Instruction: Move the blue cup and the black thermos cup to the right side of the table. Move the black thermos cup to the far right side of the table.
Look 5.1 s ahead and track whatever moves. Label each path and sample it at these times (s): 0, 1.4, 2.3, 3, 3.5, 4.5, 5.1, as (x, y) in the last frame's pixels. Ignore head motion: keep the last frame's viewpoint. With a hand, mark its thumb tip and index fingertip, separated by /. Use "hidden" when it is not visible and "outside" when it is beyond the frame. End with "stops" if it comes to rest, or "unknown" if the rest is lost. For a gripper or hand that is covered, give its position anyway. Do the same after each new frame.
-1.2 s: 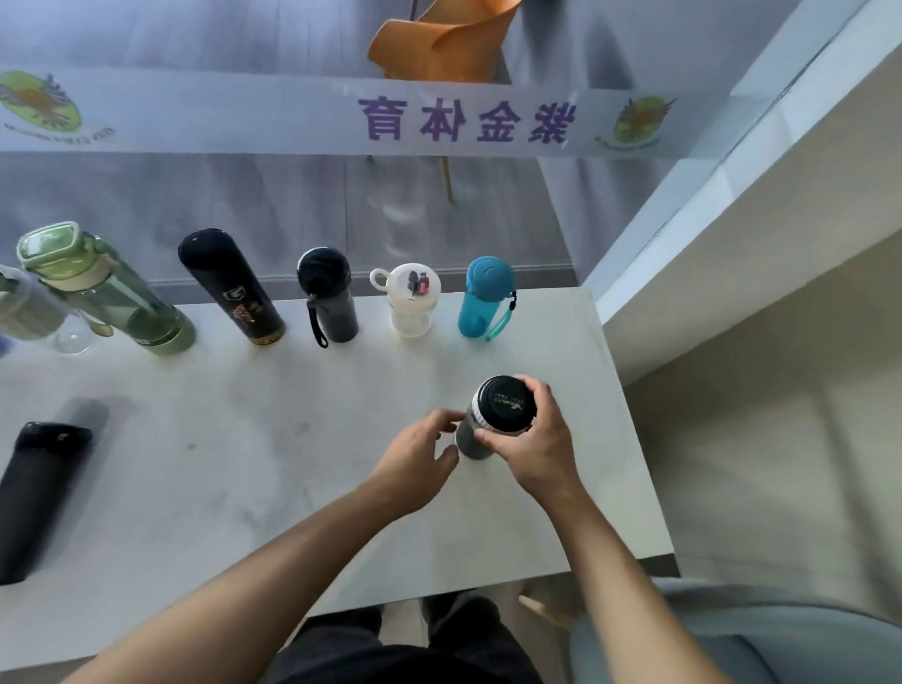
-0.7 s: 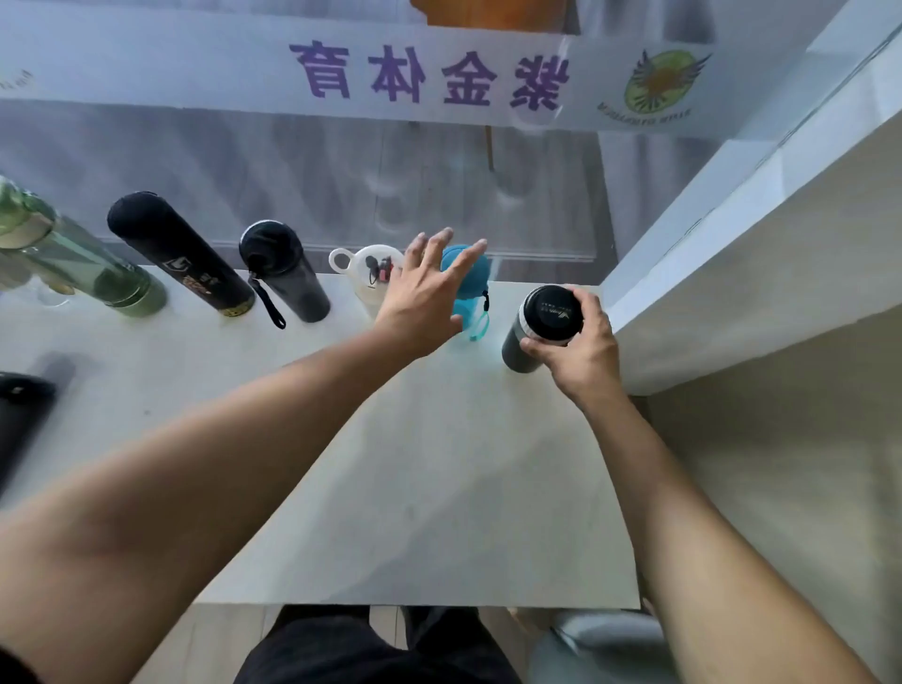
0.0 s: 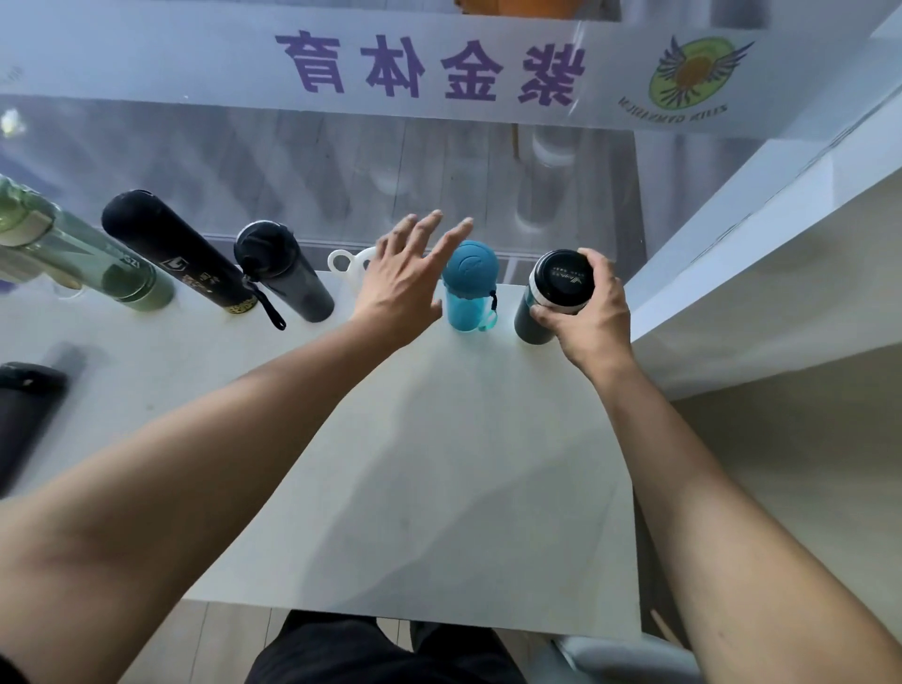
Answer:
dark thermos with silver band and black lid: (551, 295) (532, 289) stops
plain matte black thermos: (23, 416) (23, 416) (23, 416) (39, 410) (83, 409) (418, 428) (588, 335)
left hand: (430, 301)/(451, 227) (460, 303)/(479, 256) (200, 394)/(201, 350) outside outside (249, 491)/(258, 435) (437, 429)/(439, 397)
right hand: (533, 312)/(578, 255) (513, 307)/(560, 246) (296, 343)/(297, 290) outside/(1, 406) (20, 440)/(39, 397) (336, 464)/(399, 412) (585, 350)/(632, 298)

